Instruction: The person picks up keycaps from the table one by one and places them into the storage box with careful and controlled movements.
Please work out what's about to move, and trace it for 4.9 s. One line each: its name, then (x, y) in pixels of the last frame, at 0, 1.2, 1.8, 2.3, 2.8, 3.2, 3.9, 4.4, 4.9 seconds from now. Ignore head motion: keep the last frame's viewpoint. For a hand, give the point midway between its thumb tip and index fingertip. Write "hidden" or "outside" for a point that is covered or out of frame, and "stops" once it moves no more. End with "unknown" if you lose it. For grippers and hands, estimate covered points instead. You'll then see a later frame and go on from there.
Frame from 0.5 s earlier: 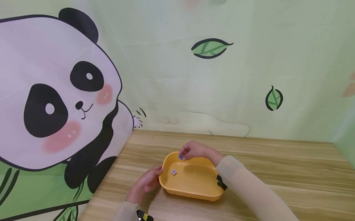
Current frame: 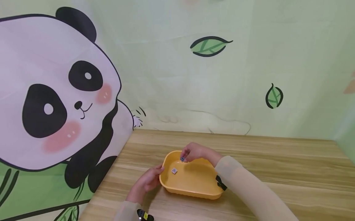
small gray-blue square keycap: (183, 159) (183, 164) (181, 167) (183, 169) stops
right hand: (181, 156) (182, 161) (181, 163) (183, 165) (184, 165) (184, 164) (190, 152) (209, 146) (231, 153)

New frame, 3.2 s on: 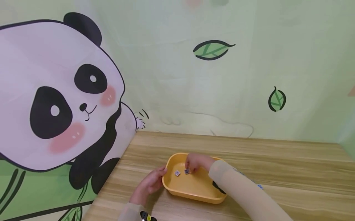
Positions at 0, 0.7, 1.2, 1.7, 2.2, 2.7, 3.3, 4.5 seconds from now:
right hand: (186, 166) (192, 154) (211, 148) (234, 156) (249, 166) (251, 174) (253, 178) (252, 182)

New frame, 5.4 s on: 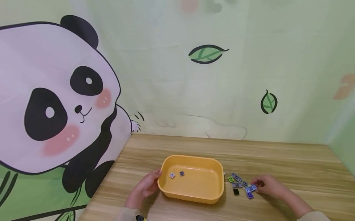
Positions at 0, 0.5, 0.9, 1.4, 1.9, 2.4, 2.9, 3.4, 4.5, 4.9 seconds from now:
long light blue keycap: (251, 188) (251, 188) (252, 187) (251, 182) (248, 174) (240, 167) (229, 163) (213, 149) (195, 145) (187, 149)
right hand: (246, 181) (247, 181) (247, 180) (247, 175) (244, 169) (236, 163) (225, 159) (211, 147) (195, 142) (188, 147)

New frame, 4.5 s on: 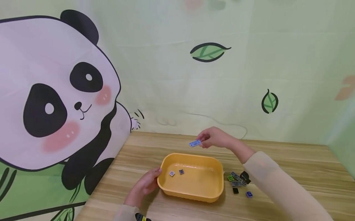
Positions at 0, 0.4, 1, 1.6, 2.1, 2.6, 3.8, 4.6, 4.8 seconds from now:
long light blue keycap: (195, 144) (187, 148) (178, 162) (174, 172) (171, 177) (170, 179) (167, 183) stops
right hand: (195, 141) (188, 145) (180, 157) (176, 166) (174, 170) (172, 171) (169, 173) (170, 168) (169, 168)

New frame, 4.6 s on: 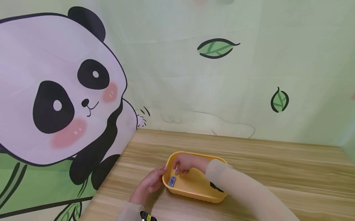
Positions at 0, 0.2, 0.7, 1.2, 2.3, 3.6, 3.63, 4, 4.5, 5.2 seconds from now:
right hand: (175, 166) (174, 166) (177, 161) (181, 158) (192, 150) (227, 155) (228, 155) (237, 164) (250, 175) (254, 186)

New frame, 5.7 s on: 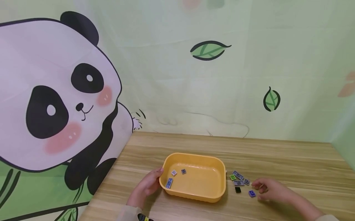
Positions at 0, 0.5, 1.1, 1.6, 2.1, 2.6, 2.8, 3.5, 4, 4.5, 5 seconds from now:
small bright blue square keycap: (252, 194) (252, 194) (251, 194) (252, 192) (253, 191) (254, 188) (254, 187) (253, 180) (251, 178) (244, 175) (230, 170)
right hand: (247, 185) (245, 187) (244, 188) (244, 186) (245, 185) (247, 183) (248, 181) (246, 175) (244, 173) (237, 170) (224, 167)

